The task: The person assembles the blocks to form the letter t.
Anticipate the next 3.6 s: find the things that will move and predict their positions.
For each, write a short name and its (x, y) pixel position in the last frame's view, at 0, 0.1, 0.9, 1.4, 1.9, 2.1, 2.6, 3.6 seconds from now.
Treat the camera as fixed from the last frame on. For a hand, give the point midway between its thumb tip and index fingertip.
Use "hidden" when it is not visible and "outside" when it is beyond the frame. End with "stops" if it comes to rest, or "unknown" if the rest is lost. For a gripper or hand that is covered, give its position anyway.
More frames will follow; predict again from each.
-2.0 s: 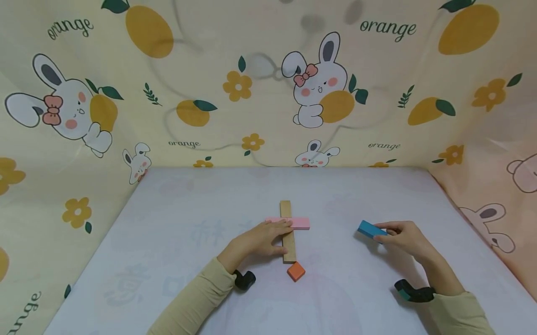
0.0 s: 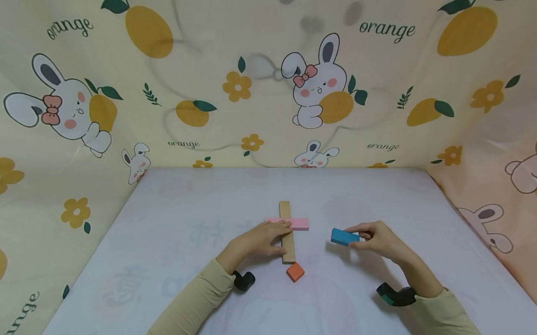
blue rectangular block: (345, 238) (343, 239) (334, 248) (330, 253) (326, 260) (325, 263) (322, 267) (319, 276)
right hand: (352, 239) (350, 240) (342, 250) (337, 255) (334, 261) (332, 264) (329, 268) (325, 276)

